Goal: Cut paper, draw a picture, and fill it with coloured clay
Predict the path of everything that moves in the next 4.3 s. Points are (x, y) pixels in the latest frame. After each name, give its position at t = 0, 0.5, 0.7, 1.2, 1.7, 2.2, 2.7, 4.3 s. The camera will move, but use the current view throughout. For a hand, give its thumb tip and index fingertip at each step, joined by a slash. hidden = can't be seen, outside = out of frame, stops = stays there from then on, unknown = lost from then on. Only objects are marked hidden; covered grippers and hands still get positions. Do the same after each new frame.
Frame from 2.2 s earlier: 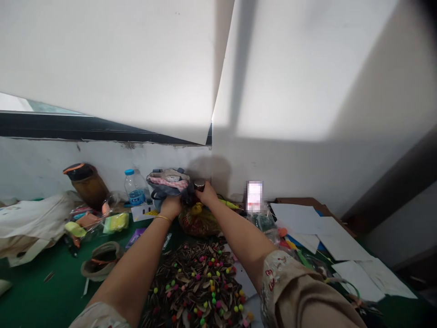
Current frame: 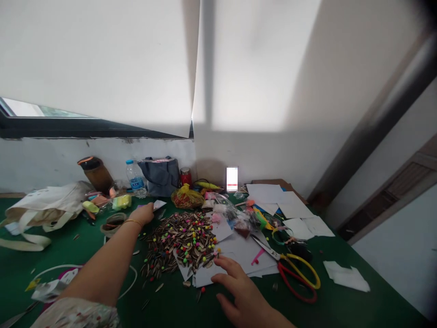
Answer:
clear plastic bag: (231, 210) (231, 210) (231, 210) (230, 200) (216, 213) (201, 215) (216, 201) (383, 244)
green clay packet: hidden hidden hidden hidden (245, 237) (243, 233) (256, 224) (230, 236)
left hand: (152, 214)/(153, 212) (161, 201)/(163, 196) (192, 201)/(191, 194) (224, 199)/(224, 203) (239, 236)/(241, 227) (233, 232)/(232, 222) (232, 220)/(236, 218) (234, 240)/(238, 234)
right hand: (225, 300)/(212, 283) (238, 299)/(226, 280) (251, 267)/(241, 251) (261, 221)/(257, 212) (252, 240)/(244, 233) (249, 240)/(244, 226) (264, 231)/(261, 218) outside

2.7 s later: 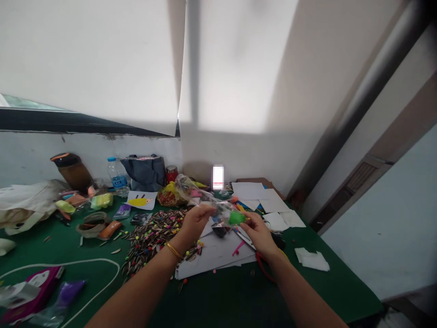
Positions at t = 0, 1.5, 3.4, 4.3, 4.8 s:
clear plastic bag: (201, 200) (343, 233) hidden hidden hidden
green clay packet: (236, 218) (212, 230) (202, 235) stops
left hand: (213, 214)/(217, 212) (215, 233)/(219, 227) (212, 266)/(220, 262) (208, 206)/(211, 204) (211, 196)/(212, 195)
right hand: (242, 223)/(240, 212) (389, 269)/(387, 267) unknown

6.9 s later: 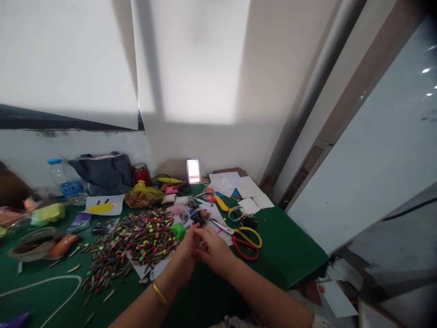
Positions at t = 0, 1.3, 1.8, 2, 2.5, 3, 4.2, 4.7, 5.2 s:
bunch of keys with ring and black fob: (242, 217) (179, 216) (143, 183) (112, 158) (100, 145) (114, 169) (114, 160) (105, 155) (117, 168)
left hand: (191, 226)/(205, 224) (176, 195)/(178, 199) (141, 173)/(141, 176) (104, 143)/(109, 146) (79, 129)/(83, 133) (111, 166)/(109, 167) (110, 155)/(105, 158) (95, 143)/(95, 150) (109, 170)/(107, 167)

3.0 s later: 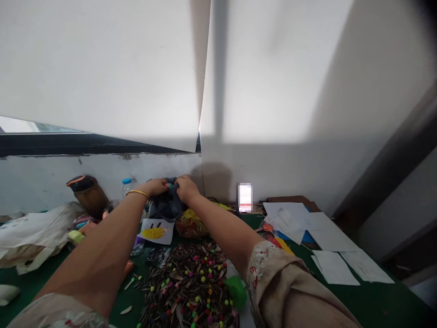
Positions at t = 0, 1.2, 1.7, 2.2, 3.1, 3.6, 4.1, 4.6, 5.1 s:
bunch of keys with ring and black fob: (170, 186) (171, 178) (166, 173) (174, 186) hidden hidden hidden hidden hidden
yellow plastic bag of seeds: (191, 225) (191, 225) (191, 225) (191, 225) (191, 225) (191, 225) (200, 225) (191, 218) (189, 216)
left hand: (170, 186)/(168, 187) (171, 176)/(166, 178) (161, 164)/(160, 170) (169, 191)/(167, 188) unknown
right hand: (179, 187)/(175, 186) (183, 197)/(180, 194) (185, 196)/(179, 192) (182, 199)/(174, 195) (191, 186)/(188, 177) (230, 229)/(225, 221) (211, 239)/(217, 217) (215, 233)/(221, 228) unknown

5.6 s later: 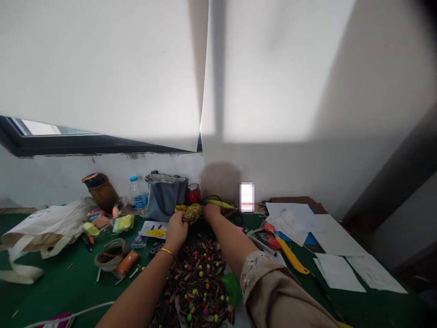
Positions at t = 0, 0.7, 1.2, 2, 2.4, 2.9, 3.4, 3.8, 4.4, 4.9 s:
yellow plastic bag of seeds: (190, 213) (196, 221) stops
bright pink clay packet: (243, 234) (243, 234) (243, 234) (243, 234) (243, 234) (246, 237) (249, 239) (282, 306) outside outside
white glue stick: hidden (257, 233) (259, 237) (269, 233) (235, 214) (232, 218) (229, 223) (227, 226) stops
yellow utility knife: (292, 256) (292, 256) (292, 256) (292, 256) (292, 256) (289, 249) (297, 253) (312, 262) (327, 302) hidden
left hand: (184, 221)/(187, 216) (218, 225)/(223, 220) (228, 221)/(232, 216) (250, 240)/(248, 232) (238, 219)/(237, 222) (244, 242)/(245, 231) (246, 239)/(245, 234) (267, 299)/(274, 283) outside outside
right hand: (203, 212)/(202, 210) (246, 277)/(229, 272) (269, 247)/(267, 246) (278, 234)/(274, 244) (258, 264)/(251, 261) (296, 266)/(293, 261) (307, 270)/(306, 265) (327, 266)/(317, 264) (339, 325)/(327, 296) (297, 275)/(292, 256)

